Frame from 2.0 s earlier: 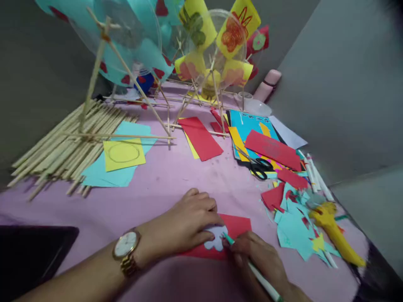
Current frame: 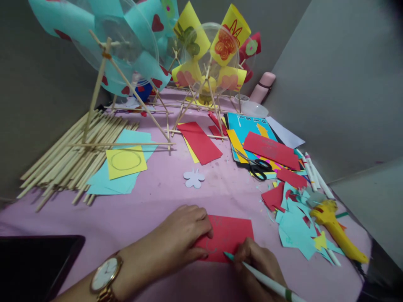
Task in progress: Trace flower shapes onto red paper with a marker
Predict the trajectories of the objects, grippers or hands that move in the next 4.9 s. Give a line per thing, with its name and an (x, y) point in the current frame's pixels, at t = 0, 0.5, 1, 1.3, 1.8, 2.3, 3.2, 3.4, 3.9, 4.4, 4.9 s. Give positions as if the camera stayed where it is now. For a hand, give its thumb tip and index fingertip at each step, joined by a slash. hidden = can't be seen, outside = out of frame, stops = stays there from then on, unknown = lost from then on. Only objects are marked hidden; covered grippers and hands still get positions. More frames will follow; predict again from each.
white marker with green tip: (266, 280) (258, 282) (256, 283) (257, 284) (262, 286) (265, 283) (265, 275) (264, 274) (263, 271) (269, 269) (264, 271)
left hand: (205, 256)/(206, 248) (209, 257)/(215, 248) (207, 256)/(215, 248) (208, 257)/(216, 248) (206, 257)/(215, 248) (205, 258)/(215, 248) (206, 255)/(216, 247) (205, 255)/(216, 246) (205, 257)/(217, 248) (205, 257)/(218, 240) (206, 255)/(219, 241)
right hand: (235, 261)/(241, 276) (233, 262)/(234, 273) (232, 260)/(232, 271) (234, 260)/(233, 272) (238, 263)/(238, 274) (238, 261)/(243, 273) (236, 252)/(242, 267) (235, 250)/(239, 265) stops

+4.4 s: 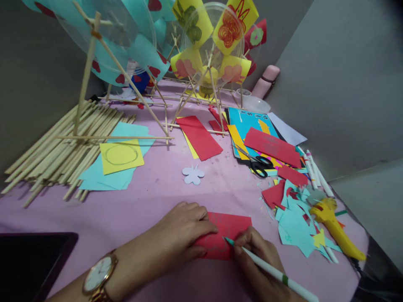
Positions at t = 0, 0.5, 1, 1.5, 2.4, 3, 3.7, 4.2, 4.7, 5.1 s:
white marker with green tip: (268, 268) (264, 269) (267, 268) (270, 267) (265, 256) (269, 257) (270, 238) (265, 235) (263, 232) (268, 229)
red paper rectangle: (215, 236) (215, 236) (215, 236) (215, 236) (215, 236) (202, 243) stops
left hand: (204, 255)/(217, 238) (205, 253)/(218, 239) (205, 253)/(218, 240) (206, 253)/(218, 239) (190, 230)/(203, 219) (187, 240)/(192, 225) (185, 242)/(197, 230) (192, 236)/(196, 227) (192, 231)/(194, 225) (196, 245)/(194, 224)
right hand: (234, 245)/(240, 259) (233, 246)/(238, 260) (235, 244)/(240, 259) (236, 244)/(241, 258) (241, 229)/(241, 231) (241, 229)/(240, 231) (242, 218)/(245, 240) (240, 217)/(241, 238) (241, 216)/(243, 234) (251, 213)/(249, 231)

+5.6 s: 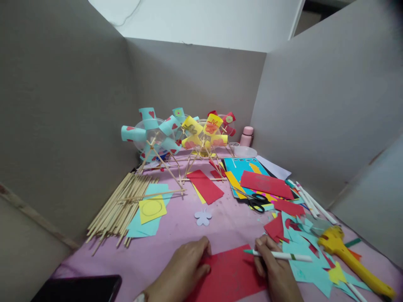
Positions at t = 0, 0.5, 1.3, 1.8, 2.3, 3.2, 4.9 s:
white marker with green tip: (277, 255) (276, 250) (279, 255) (276, 253) (269, 246) (258, 233) (241, 243)
red paper rectangle: (227, 275) (221, 244) (223, 242) (222, 246) (219, 235) (215, 221) (208, 217)
pale lilac flower-shaped paper template: (203, 217) (203, 217) (203, 217) (185, 209) (179, 208) (168, 205) (168, 205)
left hand: (203, 273)/(207, 265) (202, 235)/(202, 237) (202, 220)/(200, 217) (184, 208)/(186, 210) (183, 212)/(186, 205) (198, 241)/(204, 212) unknown
right hand: (256, 237)/(260, 261) (255, 231)/(256, 230) (254, 234)/(258, 236) (250, 237)/(253, 240) unknown

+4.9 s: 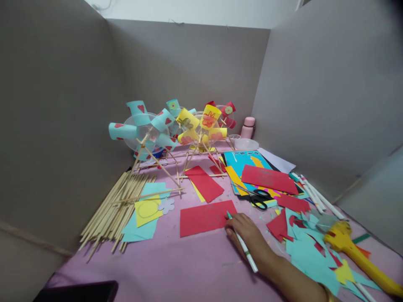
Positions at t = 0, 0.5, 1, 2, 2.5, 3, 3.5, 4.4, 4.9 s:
white marker with green tip: (242, 242) (240, 241) (244, 218) (238, 211) (233, 213) (230, 215) (230, 215) (230, 218) (228, 219)
red paper rectangle: (208, 218) (208, 218) (206, 209) (206, 215) stops
right hand: (229, 228)/(225, 231) (228, 226)/(224, 230) (228, 206)/(224, 213) (219, 206)/(224, 208) (217, 207)/(221, 212) (217, 209)/(220, 213) (217, 210)/(219, 214) (216, 211)/(217, 215) (215, 214)/(216, 217)

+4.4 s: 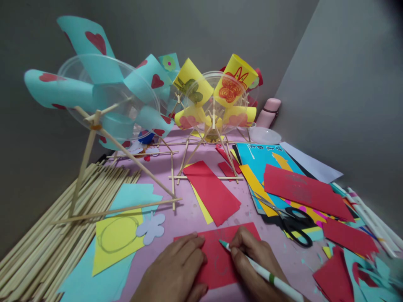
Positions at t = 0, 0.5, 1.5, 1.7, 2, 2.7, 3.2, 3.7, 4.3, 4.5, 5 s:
white marker with green tip: (260, 270) (257, 271) (252, 274) (252, 275) (252, 276) (257, 275) (268, 252) (270, 252) (261, 258) (260, 259) (255, 261)
left hand: (195, 281)/(205, 260) (195, 281)/(206, 263) (195, 279)/(207, 264) (195, 280)/(207, 263) (195, 280)/(207, 263) (196, 281)/(206, 268) (197, 281)/(207, 268) (200, 273)/(207, 265) (199, 277)/(207, 268) stops
right hand: (234, 250)/(236, 257) (231, 254)/(232, 260) (226, 256)/(228, 264) (226, 259)/(227, 265) (226, 263)/(226, 269) (231, 264)/(232, 269) (234, 236)/(237, 244) (237, 246)/(242, 254) (233, 250)/(236, 256) (232, 251)/(235, 257) (229, 253)/(231, 259)

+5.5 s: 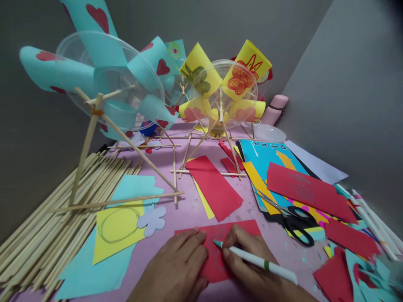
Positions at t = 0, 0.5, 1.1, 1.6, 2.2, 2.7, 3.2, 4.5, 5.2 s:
white marker with green tip: (254, 259) (255, 261) (259, 260) (272, 252) (264, 257) (259, 260) (259, 261) (265, 257) (261, 260)
right hand: (228, 251)/(230, 258) (230, 255)/(229, 261) (233, 255)/(234, 261) (240, 247)/(244, 255) (235, 248)/(239, 254) (232, 251)/(233, 256) (232, 256)/(233, 261) (235, 248)/(239, 254) (235, 254)/(236, 259)

